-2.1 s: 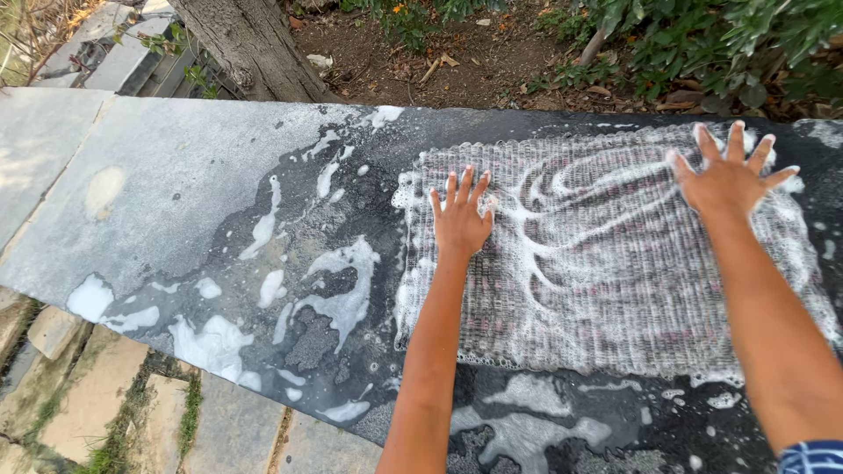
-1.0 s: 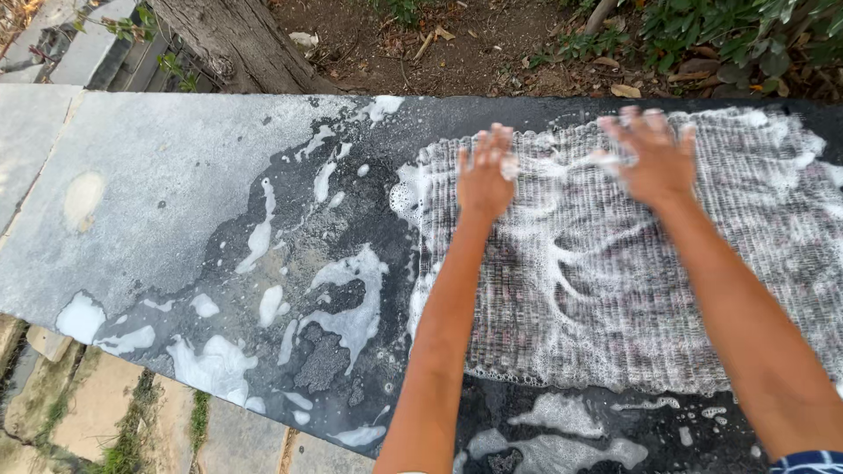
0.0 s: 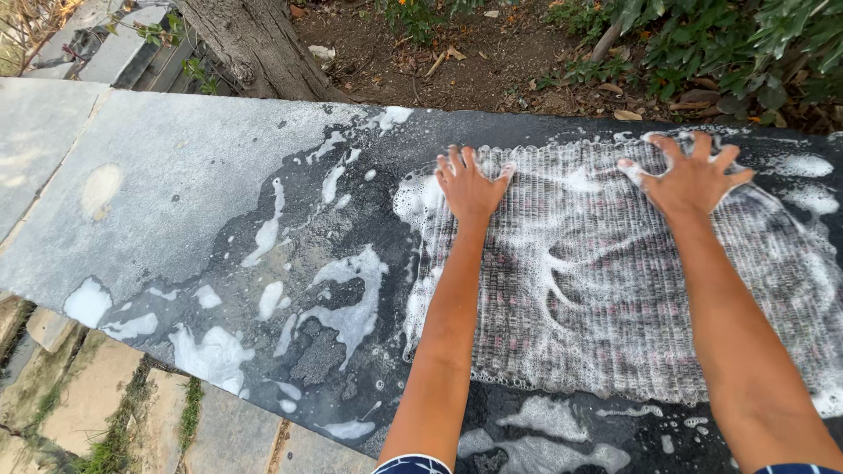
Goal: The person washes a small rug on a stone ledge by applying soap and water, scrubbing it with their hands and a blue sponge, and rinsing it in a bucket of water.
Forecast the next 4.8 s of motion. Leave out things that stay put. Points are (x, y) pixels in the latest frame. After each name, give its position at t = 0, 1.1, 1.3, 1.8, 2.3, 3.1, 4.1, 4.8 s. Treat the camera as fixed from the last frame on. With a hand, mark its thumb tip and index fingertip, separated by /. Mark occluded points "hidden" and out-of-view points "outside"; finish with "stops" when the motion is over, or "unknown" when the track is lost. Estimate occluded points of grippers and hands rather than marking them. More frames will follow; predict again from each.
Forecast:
small grey and pink woven rug: (613, 270) (572, 101) (555, 190) (535, 250) (540, 278) (558, 261) (576, 257) (564, 261)
left hand: (510, 167)/(463, 144) (474, 109)/(462, 85) (490, 253)/(485, 243) (431, 324)/(428, 304) (430, 336)/(426, 325) (488, 295)/(485, 261) (658, 336)/(673, 299) (660, 269)/(675, 249)
right hand: (635, 172)/(663, 144) (672, 111)/(678, 101) (631, 246)/(642, 229) (655, 339)/(630, 321) (591, 335)/(602, 304) (506, 331)/(503, 295) (767, 293)/(750, 258) (746, 298)/(738, 250)

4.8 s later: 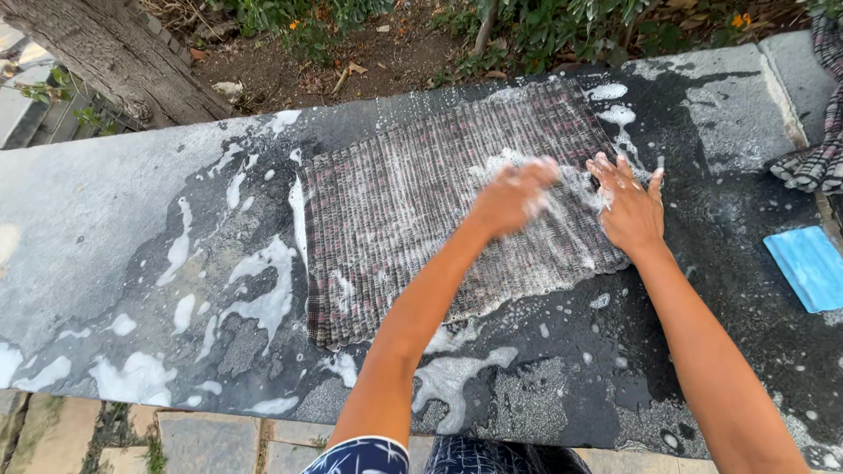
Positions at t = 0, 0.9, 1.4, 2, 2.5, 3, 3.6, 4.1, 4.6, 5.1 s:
small grey and pink woven rug: (464, 211) (473, 209) (475, 215) (496, 203) (499, 202) (533, 227) (529, 227) (526, 230) stops
left hand: (537, 195)/(547, 178) (554, 151)/(552, 117) (534, 113)/(530, 86) (422, 144)/(416, 123) (410, 147)/(384, 126) (490, 164)/(488, 140) (438, 159)/(437, 137) (430, 158)/(418, 144) (420, 171)/(423, 157) (409, 185)/(402, 156)
right hand: (606, 203)/(589, 165) (584, 146)/(578, 112) (556, 137)/(568, 108) (496, 147)/(496, 115) (494, 146)/(499, 116) (507, 163)/(524, 135) (480, 162)/(485, 135) (472, 159)/(477, 132) stops

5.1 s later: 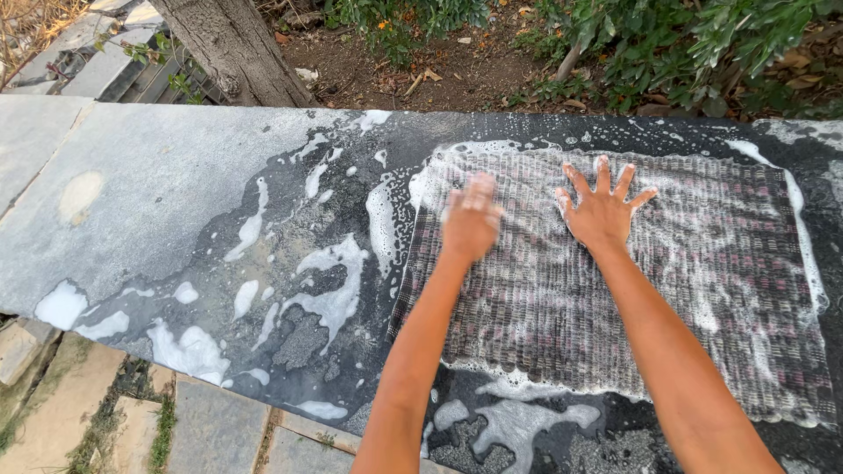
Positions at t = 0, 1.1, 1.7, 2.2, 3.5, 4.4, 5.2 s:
small grey and pink woven rug: (606, 274) (615, 271) (607, 264) (604, 266) (580, 274) (583, 267) (602, 268)
left hand: (497, 206)/(495, 176) (498, 243)/(474, 216) (542, 296)/(527, 255) (491, 276)/(465, 246) (440, 306)/(422, 272) (461, 270)/(453, 236) (529, 258)/(527, 225)
right hand: (561, 193)/(570, 167) (569, 242)/(577, 212) (571, 259)/(575, 226) (566, 258)/(571, 225) (556, 279)/(560, 246) (542, 258)/(554, 227) (551, 215)/(562, 189)

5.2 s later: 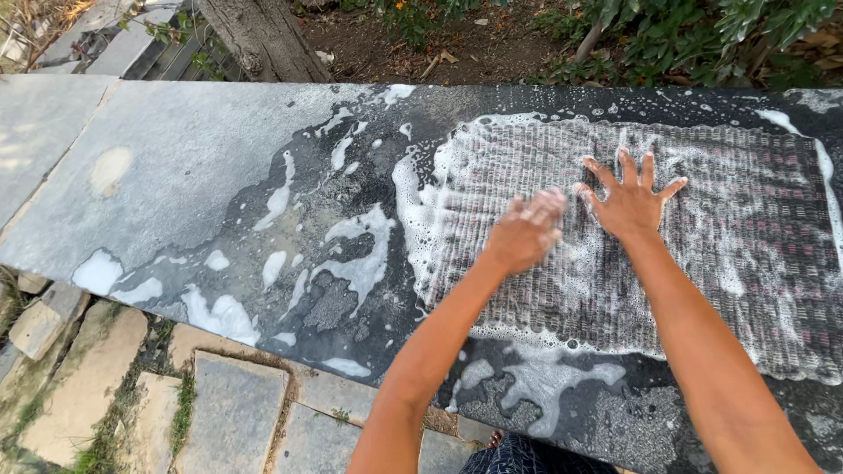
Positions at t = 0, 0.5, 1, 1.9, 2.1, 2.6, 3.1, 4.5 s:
small grey and pink woven rug: (632, 240) (641, 238) (643, 243) (643, 247) (645, 244) (657, 244) (646, 235) (644, 244)
left hand: (559, 230)/(556, 198) (552, 193)/(549, 168) (524, 165)/(519, 140) (537, 158)/(535, 156) (538, 152)/(518, 127) (507, 150)/(493, 134) (504, 153)/(478, 134) (516, 151)/(480, 134)
right hand: (581, 189)/(591, 163) (592, 180)/(603, 157) (591, 169)/(599, 145) (595, 169)/(601, 145) (597, 166)/(603, 143) (530, 174)/(528, 138) (734, 137)/(754, 105) (783, 164)/(825, 142)

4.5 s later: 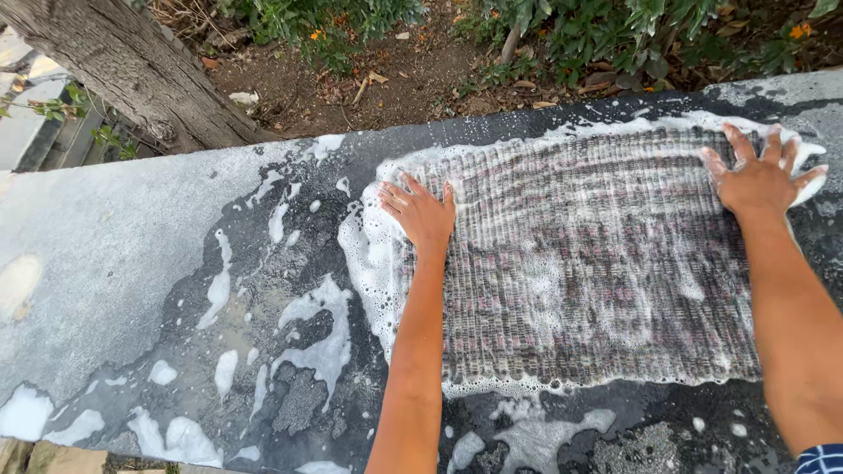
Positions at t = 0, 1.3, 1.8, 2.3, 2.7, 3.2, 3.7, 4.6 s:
small grey and pink woven rug: (593, 257) (554, 268) (586, 76) (522, 210) (524, 221) (588, 270) (540, 81) outside
left hand: (446, 187)/(407, 174) (512, 130)/(500, 126) (560, 99)/(547, 66) (530, 267)/(487, 253) (546, 275)/(480, 241) (652, 275)/(674, 236) (524, 191)/(517, 168) (589, 53)/outside
right hand: (704, 153)/(737, 125) (514, 133)/(524, 112) (590, 89)/(605, 62) (558, 266)/(568, 258) (554, 279)/(544, 260) (680, 261)/(640, 218) (529, 153)/(559, 104) (634, 17)/outside

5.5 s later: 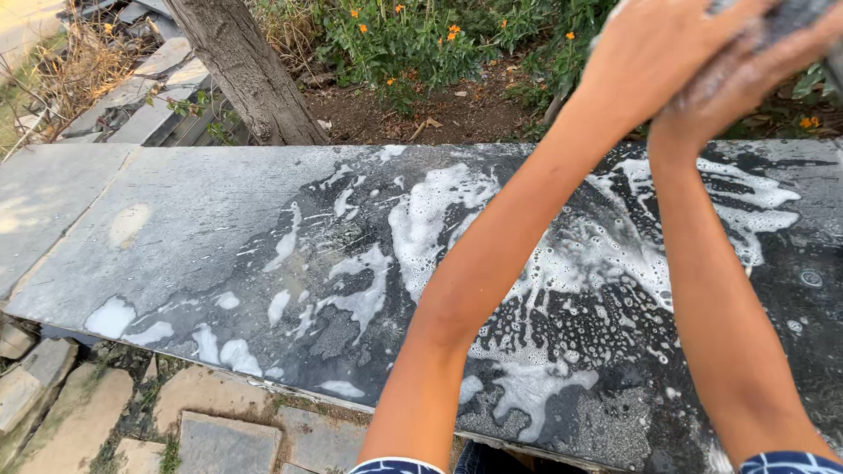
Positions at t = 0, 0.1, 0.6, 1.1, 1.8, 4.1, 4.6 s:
small grey and pink woven rug: (784, 26) (737, 31) (550, 203) (599, 165) (561, 204) (737, 39) (566, 181)
left hand: (735, 32)/outside (631, 80)/(653, 42) (548, 234)/(554, 212) (503, 64)/(562, 95) (573, 261)/(538, 251) (640, 79)/(648, 40) (627, 188)/(631, 185)
right hand: (736, 48)/(815, 31) (656, 60)/(713, 35) (556, 207)/(565, 185) (658, 24)/(608, 62) (591, 253)/(611, 236) (648, 102)/(668, 60) (641, 189)/(623, 182)

